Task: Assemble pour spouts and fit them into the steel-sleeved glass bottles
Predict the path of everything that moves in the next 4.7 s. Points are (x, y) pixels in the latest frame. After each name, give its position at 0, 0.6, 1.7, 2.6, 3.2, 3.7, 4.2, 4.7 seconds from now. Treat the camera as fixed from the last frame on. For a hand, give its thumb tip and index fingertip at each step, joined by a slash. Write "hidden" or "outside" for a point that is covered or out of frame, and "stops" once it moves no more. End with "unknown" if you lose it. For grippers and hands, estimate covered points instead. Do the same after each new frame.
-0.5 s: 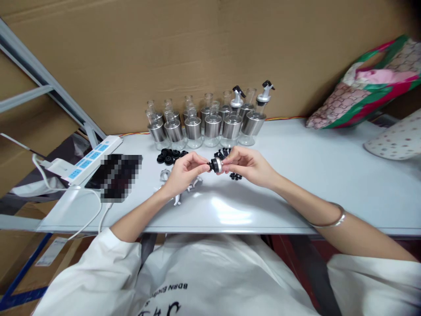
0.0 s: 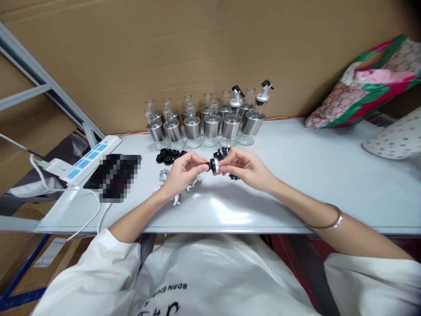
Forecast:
black and silver pour spout: (214, 166) (213, 168) (220, 160) (220, 163) (224, 172) (221, 177) stops
left hand: (210, 168)/(201, 167) (209, 166)/(204, 169) (161, 150)/(151, 159) (209, 173)/(210, 166) (221, 180)/(221, 171) (219, 183)/(216, 176) (218, 185)/(217, 178) (212, 176)/(215, 180)
right hand: (220, 168)/(224, 166) (218, 173)/(216, 169) (224, 169)/(222, 157) (222, 172)/(222, 159) (228, 181)/(226, 166) (226, 181)/(219, 175) (223, 182)/(221, 182) (224, 183)/(221, 184)

